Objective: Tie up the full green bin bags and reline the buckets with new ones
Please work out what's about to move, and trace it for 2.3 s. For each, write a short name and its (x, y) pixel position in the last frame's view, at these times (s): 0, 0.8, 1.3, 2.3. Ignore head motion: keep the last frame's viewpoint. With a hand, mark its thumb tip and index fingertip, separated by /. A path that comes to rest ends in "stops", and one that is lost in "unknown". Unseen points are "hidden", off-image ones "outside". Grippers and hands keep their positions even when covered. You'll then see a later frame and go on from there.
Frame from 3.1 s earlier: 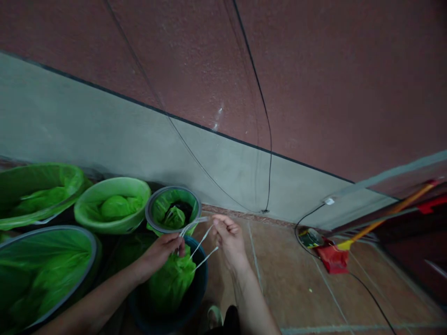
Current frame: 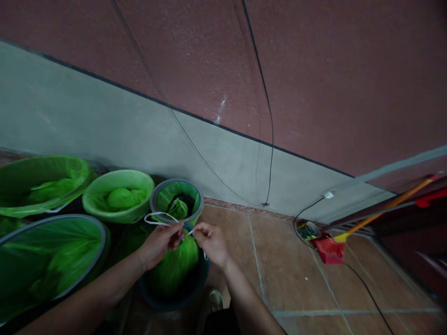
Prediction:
right hand: (192, 234)/(192, 237) (188, 232)/(184, 232) (185, 245)/(187, 251) (196, 240)/(191, 243)

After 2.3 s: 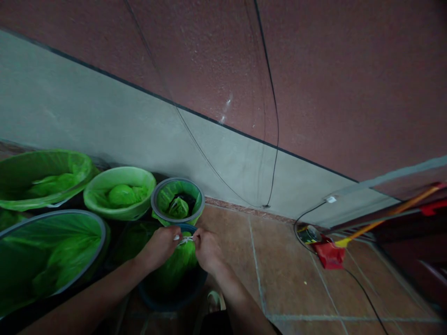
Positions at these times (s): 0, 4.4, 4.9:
full green drawstring bin bag: (175, 266) hidden (160, 192)
left hand: (179, 235)/(180, 245) (165, 212)/(163, 199) (171, 227)/(173, 211)

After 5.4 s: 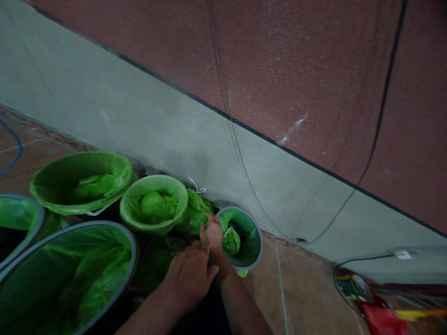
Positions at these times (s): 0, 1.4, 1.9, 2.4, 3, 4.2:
empty green drawstring bin bag: (158, 261) hidden (123, 293) (186, 279) hidden outside
left hand: (214, 268)/(211, 248) (131, 220)/(134, 217) (134, 219)/(137, 210) unknown

